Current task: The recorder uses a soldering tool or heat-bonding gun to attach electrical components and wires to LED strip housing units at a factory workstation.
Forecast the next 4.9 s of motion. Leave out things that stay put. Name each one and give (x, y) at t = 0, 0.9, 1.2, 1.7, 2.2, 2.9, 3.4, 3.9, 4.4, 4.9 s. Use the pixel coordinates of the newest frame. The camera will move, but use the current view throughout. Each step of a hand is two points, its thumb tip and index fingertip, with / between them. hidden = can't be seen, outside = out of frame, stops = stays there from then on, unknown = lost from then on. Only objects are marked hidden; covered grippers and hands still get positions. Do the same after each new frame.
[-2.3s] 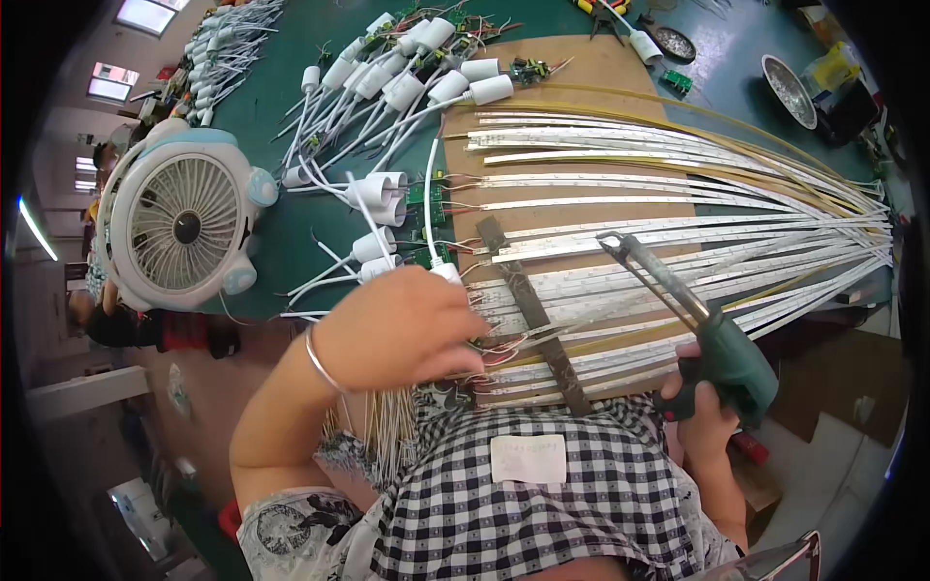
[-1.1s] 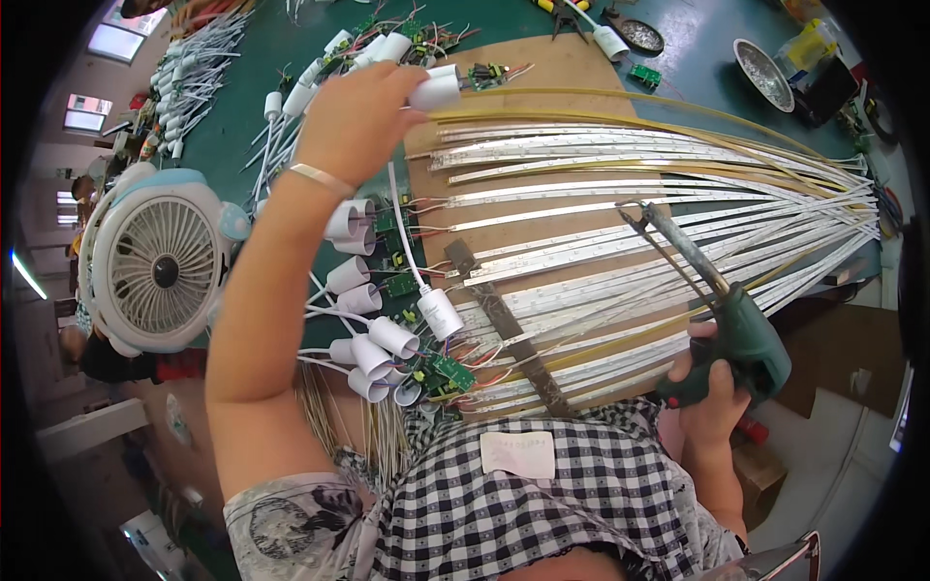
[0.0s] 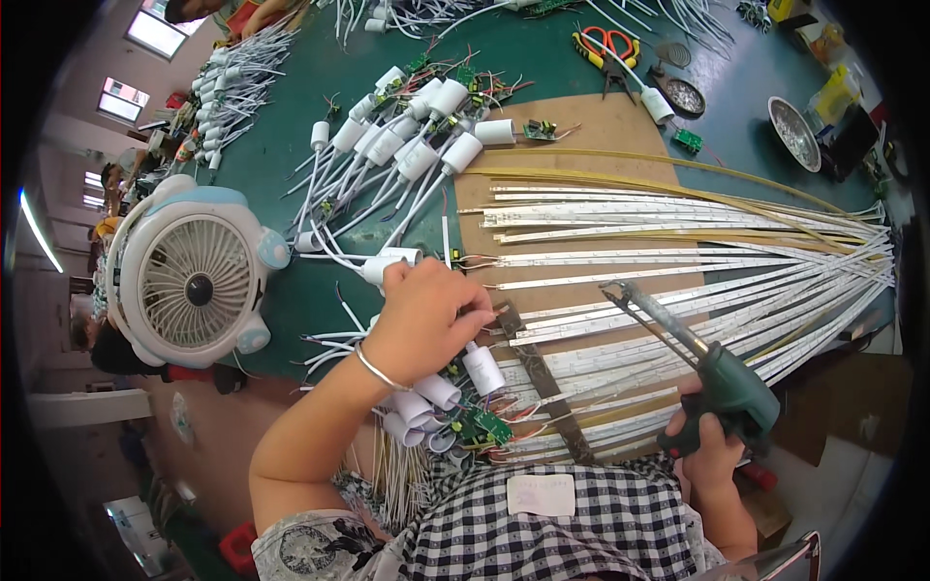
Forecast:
green soldering gun: (731, 383) (681, 421) (679, 424) (667, 419) (662, 418) (672, 422) (680, 423) (679, 422) (679, 421) (659, 422)
left hand: (482, 321)/(480, 317) (494, 356)/(501, 354) (491, 358)/(500, 356) (491, 355)/(500, 354) (490, 354)/(499, 354) (491, 354)/(498, 352) (490, 354)/(497, 351) (495, 349)/(504, 345) stops
right hand: (704, 417)/(699, 374) (645, 447)/(644, 418) (642, 452)/(641, 420) (629, 461)/(634, 422) (627, 457)/(632, 421) (631, 465)/(638, 427) (637, 460)/(645, 424) (640, 458)/(646, 420) (642, 450)/(647, 414) (632, 444)/(629, 416)

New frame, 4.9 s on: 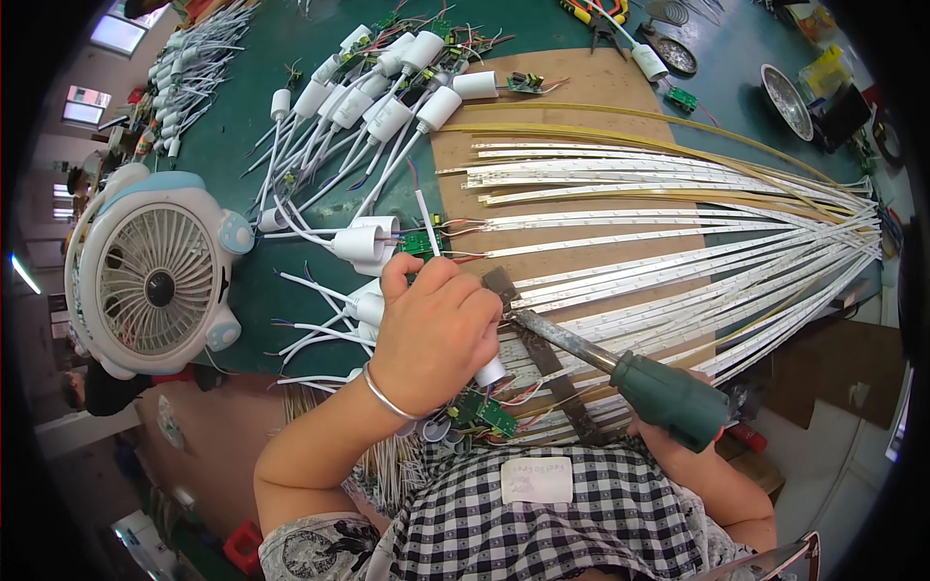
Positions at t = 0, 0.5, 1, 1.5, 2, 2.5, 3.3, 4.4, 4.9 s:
green soldering gun: (663, 394) (681, 394) (683, 391) (665, 391) (661, 390) (661, 390) (840, 272) (776, 334) (741, 337)
right hand: (635, 417)/(631, 388) (639, 426)/(640, 396) (644, 425)/(645, 394) (634, 427)/(632, 391) (630, 427)/(626, 393) (628, 426)/(628, 393) (816, 294)/(807, 262) (757, 378)/(743, 324) (723, 383)/(707, 330)

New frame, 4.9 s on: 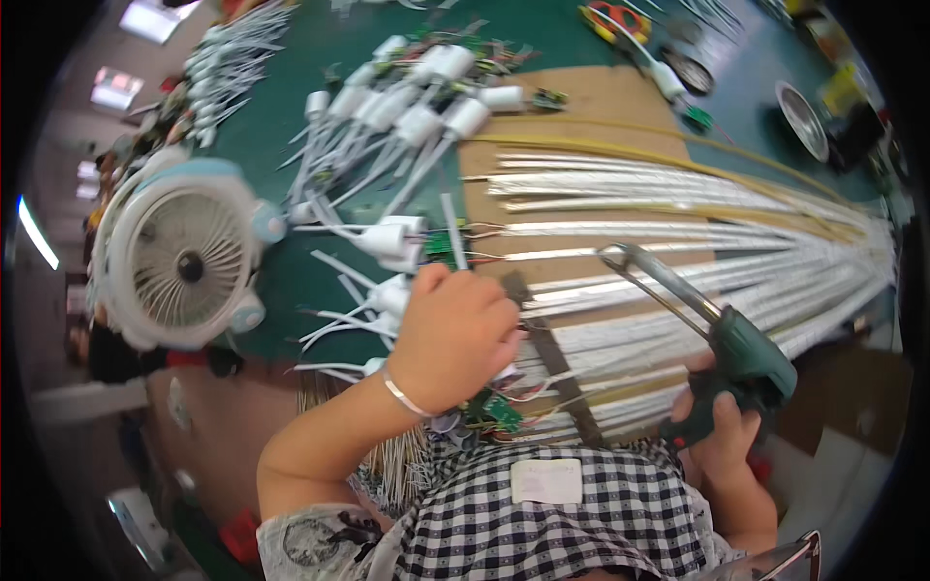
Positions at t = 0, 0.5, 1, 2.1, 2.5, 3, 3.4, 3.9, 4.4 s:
green soldering gun: (747, 353) (740, 322) (738, 316) (695, 395) (687, 401) (675, 406) (671, 406) (701, 399) (718, 391)
left hand: (510, 332)/(507, 327) (514, 326)/(510, 319) (520, 311)/(513, 311) (505, 322)/(507, 318) (504, 322)/(508, 318) (510, 321)/(508, 319) (511, 320)/(509, 321) (510, 319)/(509, 320) (496, 306)/(497, 302)
right hand: (726, 396)/(715, 345) (722, 362)/(714, 322) (719, 355)/(711, 316) (656, 431)/(655, 390) (651, 432)/(650, 400) (643, 434)/(643, 401) (637, 441)/(639, 406) (662, 427)/(663, 385) (685, 424)/(686, 376)

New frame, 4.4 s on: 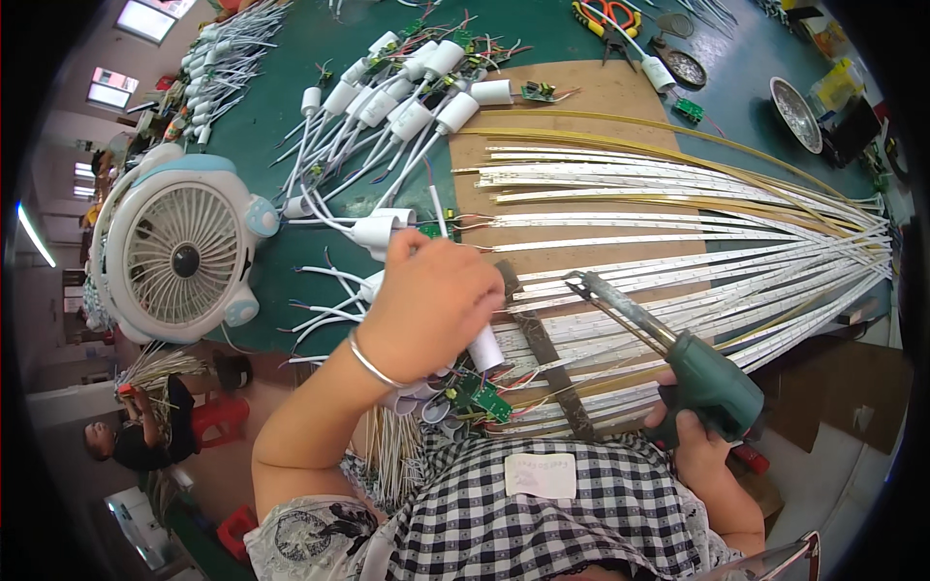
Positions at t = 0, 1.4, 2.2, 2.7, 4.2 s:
green soldering gun: (711, 379) (659, 392) (676, 387) (676, 386) (720, 373)
left hand: (483, 298)/(484, 294) (492, 313)/(497, 312) (492, 313)/(496, 312) (491, 311)/(496, 308) (429, 254)/(462, 251)
right hand: (678, 412)/(677, 365) (625, 434)/(630, 398) (645, 421)/(639, 377) (646, 420)/(641, 376) (694, 406)/(694, 362)

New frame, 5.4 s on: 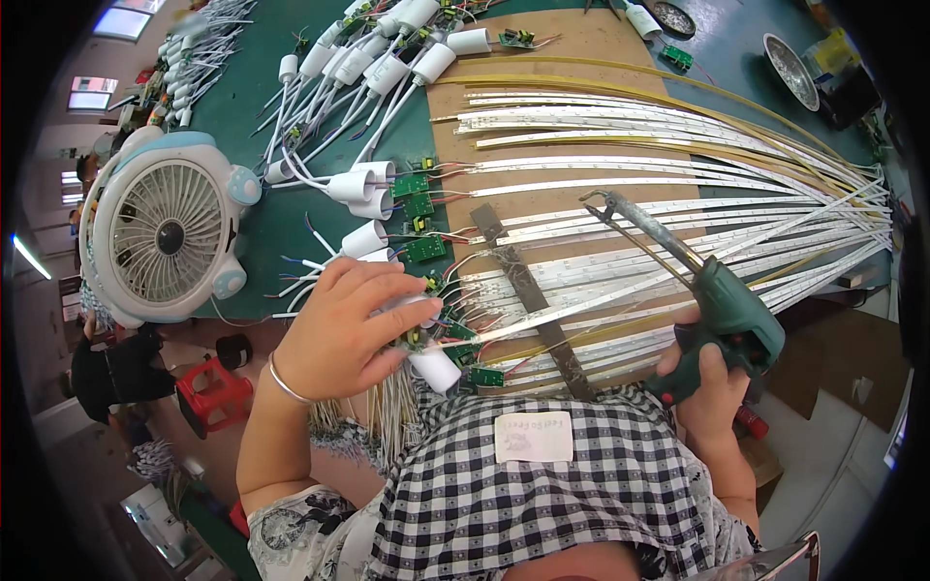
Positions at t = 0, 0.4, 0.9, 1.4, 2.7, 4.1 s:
green soldering gun: (734, 305) (740, 305) (737, 296) (737, 295) (745, 290) (748, 279)
white socket housing with cable and circuit board: (434, 367) (438, 371) (442, 388) stops
white LED strip: (654, 273) (662, 270) (671, 267) (681, 263) stops
left hand: (395, 337)/(439, 306) (425, 319)/(467, 284) (416, 369)/(421, 357) (410, 367)/(400, 319) (394, 259)/(409, 229) (476, 264)/(473, 250)
right hand: (706, 348)/(702, 299) (712, 346)/(707, 297) (711, 336)/(701, 290) (715, 334)/(702, 293) (722, 329)/(711, 285) (733, 321)/(694, 277)

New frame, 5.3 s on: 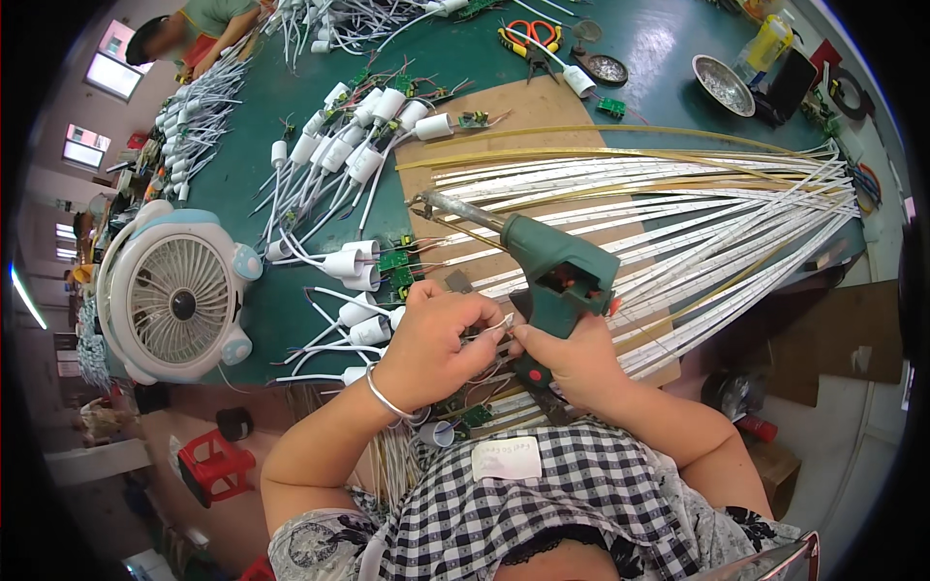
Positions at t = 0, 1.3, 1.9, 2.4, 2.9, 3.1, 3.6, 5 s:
green soldering gun: (555, 257) (605, 266) (671, 359) (639, 372) (626, 374) (625, 374) (639, 374) (627, 373)
left hand: (493, 340)/(495, 332) (448, 300)/(452, 285) (450, 325)/(460, 314) stops
right hand: (515, 329)/(515, 314) (548, 336)/(547, 325) (628, 400)/(620, 352) (607, 407)/(593, 374) (602, 409)/(586, 379) (601, 411)/(588, 381) (605, 414)/(597, 381) (602, 409)/(589, 377)

